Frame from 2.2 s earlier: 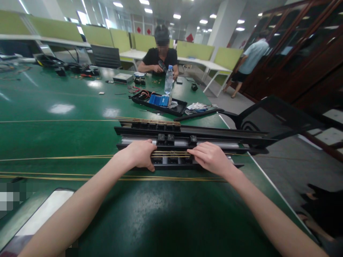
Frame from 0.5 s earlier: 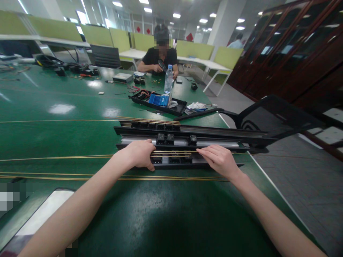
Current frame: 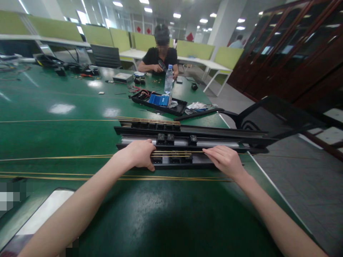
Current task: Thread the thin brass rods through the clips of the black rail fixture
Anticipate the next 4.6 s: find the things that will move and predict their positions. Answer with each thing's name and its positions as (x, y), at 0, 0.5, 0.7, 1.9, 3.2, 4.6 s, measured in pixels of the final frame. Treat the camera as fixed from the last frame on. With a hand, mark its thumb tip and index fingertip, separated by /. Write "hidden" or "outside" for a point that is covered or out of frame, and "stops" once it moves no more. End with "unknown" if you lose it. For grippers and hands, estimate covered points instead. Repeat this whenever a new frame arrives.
right hand: (208, 155)/(203, 151) (214, 155)/(209, 152) (215, 155)/(210, 152) (222, 156)/(218, 152) (237, 156)/(232, 152) (257, 152)/(253, 145)

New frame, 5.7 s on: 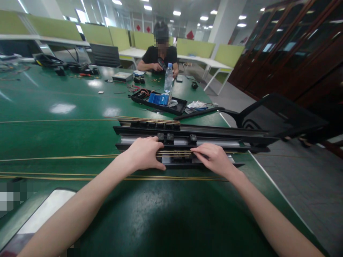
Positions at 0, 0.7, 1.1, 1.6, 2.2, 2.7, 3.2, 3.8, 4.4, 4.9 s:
left hand: (166, 168)/(162, 149) (179, 162)/(177, 152) (177, 163)/(174, 151) (168, 165)/(169, 148) (154, 168)/(154, 152) (152, 171)/(149, 155) (149, 172)/(147, 155) (151, 172)/(149, 154) stops
right hand: (197, 154)/(190, 151) (189, 160)/(186, 151) (189, 160)/(186, 151) (193, 161)/(188, 148) (203, 153)/(198, 150) (204, 156)/(196, 151) (207, 156)/(200, 152) (213, 156)/(208, 153) (215, 156)/(212, 153) (217, 156)/(216, 153)

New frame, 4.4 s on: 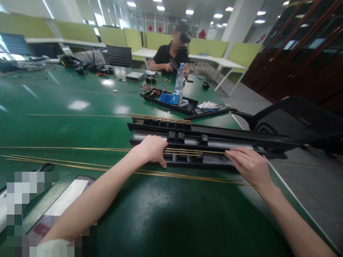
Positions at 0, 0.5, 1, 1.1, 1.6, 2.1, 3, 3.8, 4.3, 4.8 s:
right hand: (230, 156)/(226, 153) (231, 157)/(230, 154) (237, 157)/(236, 154) (238, 157)/(237, 154) (241, 156)/(241, 155) (245, 157)/(246, 156) (252, 157)/(253, 155) (257, 157)/(260, 157) (260, 157)/(261, 157) (271, 161)/(271, 159)

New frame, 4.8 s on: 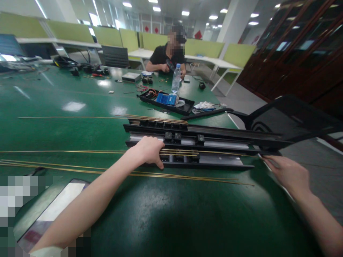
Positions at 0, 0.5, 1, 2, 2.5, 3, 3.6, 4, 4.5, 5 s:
right hand: (265, 160)/(265, 158) (276, 154)/(275, 145) (203, 154)/(199, 152) (203, 152)/(200, 153) (203, 151)/(200, 152) (203, 151)/(200, 152) (204, 152)/(202, 152) (204, 151)/(203, 152) (205, 151)/(203, 152) (207, 152)/(203, 152)

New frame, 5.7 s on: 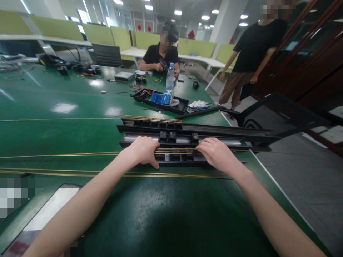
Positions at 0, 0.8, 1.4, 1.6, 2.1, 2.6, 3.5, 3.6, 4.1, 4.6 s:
right hand: (201, 150)/(197, 151) (210, 149)/(210, 149) (213, 149)/(211, 150) (213, 149)/(212, 150) (217, 149)/(218, 151) (223, 149)/(223, 150) unknown

